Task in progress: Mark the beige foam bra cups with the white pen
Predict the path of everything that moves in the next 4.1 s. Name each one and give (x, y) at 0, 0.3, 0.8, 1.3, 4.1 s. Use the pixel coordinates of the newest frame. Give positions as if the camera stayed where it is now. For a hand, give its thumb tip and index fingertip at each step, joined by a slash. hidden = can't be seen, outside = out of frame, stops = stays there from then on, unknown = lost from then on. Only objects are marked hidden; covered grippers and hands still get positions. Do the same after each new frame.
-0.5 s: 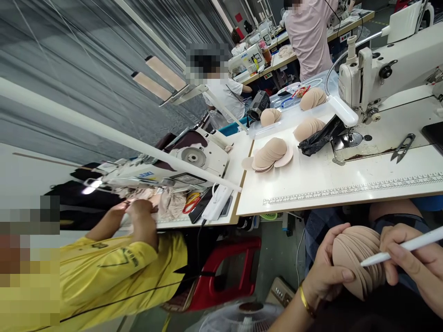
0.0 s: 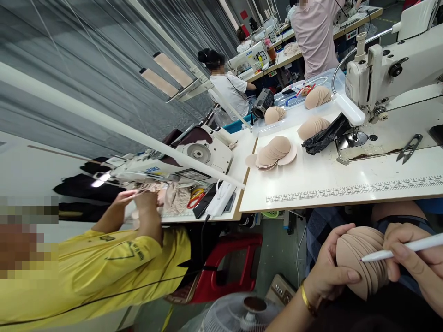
stack of beige foam bra cups: (363, 261) (365, 260) (361, 225) (347, 239) (348, 248)
white pen with pink end: (406, 247) (404, 235) (401, 217) (406, 242) (414, 218)
left hand: (362, 284)/(352, 228) (364, 293)/(349, 224) (334, 249)/(333, 202) (333, 257)/(347, 222) (344, 282)/(352, 225)

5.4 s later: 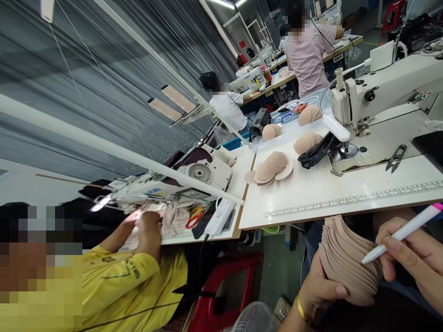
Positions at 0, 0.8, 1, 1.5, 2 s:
left hand: (349, 300)/(354, 240) (349, 295)/(347, 236) (349, 296)/(347, 236) (352, 294)/(349, 237) (351, 290)/(347, 234)

